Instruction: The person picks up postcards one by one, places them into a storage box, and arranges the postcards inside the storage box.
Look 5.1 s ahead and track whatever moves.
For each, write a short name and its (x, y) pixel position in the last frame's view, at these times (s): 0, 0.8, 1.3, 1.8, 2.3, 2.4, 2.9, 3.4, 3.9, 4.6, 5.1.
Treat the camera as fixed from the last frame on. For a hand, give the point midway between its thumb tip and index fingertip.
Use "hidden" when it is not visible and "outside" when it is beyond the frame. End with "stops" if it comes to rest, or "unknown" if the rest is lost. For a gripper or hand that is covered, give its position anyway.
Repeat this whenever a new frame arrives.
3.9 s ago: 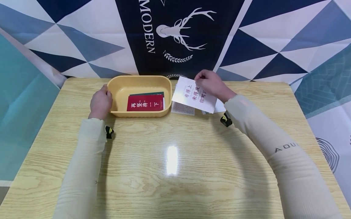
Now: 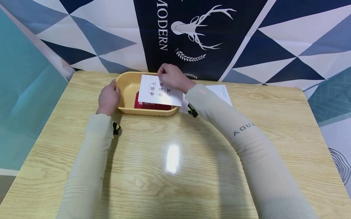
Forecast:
white postcard with large red characters: (161, 91) (157, 89) (156, 93) (155, 97) (153, 100) stops
right hand: (165, 75) (161, 74) (160, 78) (158, 84) (156, 89) (155, 89) (155, 91) (155, 92) (159, 91) (176, 77) (204, 76)

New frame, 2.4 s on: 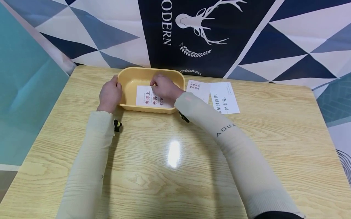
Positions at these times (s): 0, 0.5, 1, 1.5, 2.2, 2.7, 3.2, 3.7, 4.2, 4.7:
white postcard with dark blue characters: (224, 98) (224, 98) (224, 98) (224, 98) (224, 98) (224, 98) (224, 98) (224, 98) (224, 98) (237, 106)
right hand: (158, 86) (157, 88) (158, 89) (162, 88) (180, 74) (209, 73) (230, 77) (241, 89) (239, 100) (236, 101)

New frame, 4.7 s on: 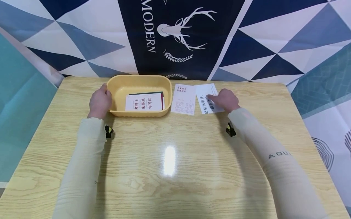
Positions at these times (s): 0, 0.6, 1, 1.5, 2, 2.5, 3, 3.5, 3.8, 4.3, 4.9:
white postcard with dark blue characters: (210, 99) (209, 98) (211, 97) (215, 95) (218, 94) (210, 92) (201, 91) (192, 90) (189, 90) (183, 89) (176, 88)
right hand: (219, 100) (218, 100) (222, 96) (232, 90) (231, 87) (223, 83) (213, 81) (204, 79) (200, 79) (194, 78) (186, 77)

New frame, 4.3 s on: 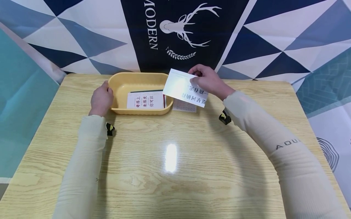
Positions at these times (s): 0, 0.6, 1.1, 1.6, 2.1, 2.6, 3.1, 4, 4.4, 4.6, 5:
white postcard with dark blue characters: (186, 88) (179, 87) (176, 87) (171, 86) (166, 87) (161, 87) (155, 87) (149, 91) (148, 93) (148, 95) (148, 97)
right hand: (196, 76) (189, 75) (185, 74) (179, 74) (173, 74) (168, 75) (162, 75) (154, 79) (152, 81) (153, 84) (152, 88)

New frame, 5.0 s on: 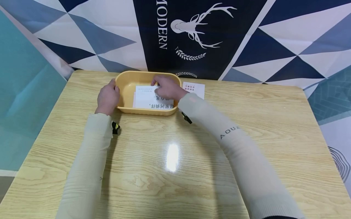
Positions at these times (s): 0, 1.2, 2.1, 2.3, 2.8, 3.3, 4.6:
pale pink postcard with small red text: (194, 91) (194, 91) (194, 91) (194, 91) (194, 91) (194, 91) (197, 100)
right hand: (160, 88) (156, 93) (158, 93) (160, 90) (177, 81) (205, 87) (207, 101)

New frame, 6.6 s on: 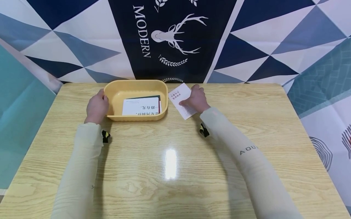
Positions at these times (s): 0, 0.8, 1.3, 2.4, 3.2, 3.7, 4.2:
pale pink postcard with small red text: (184, 101) (189, 97) (195, 95) (189, 94) (181, 93) (174, 93) (166, 93)
right hand: (192, 96) (202, 86) (207, 83) (198, 80) (187, 79) (179, 79) (171, 79)

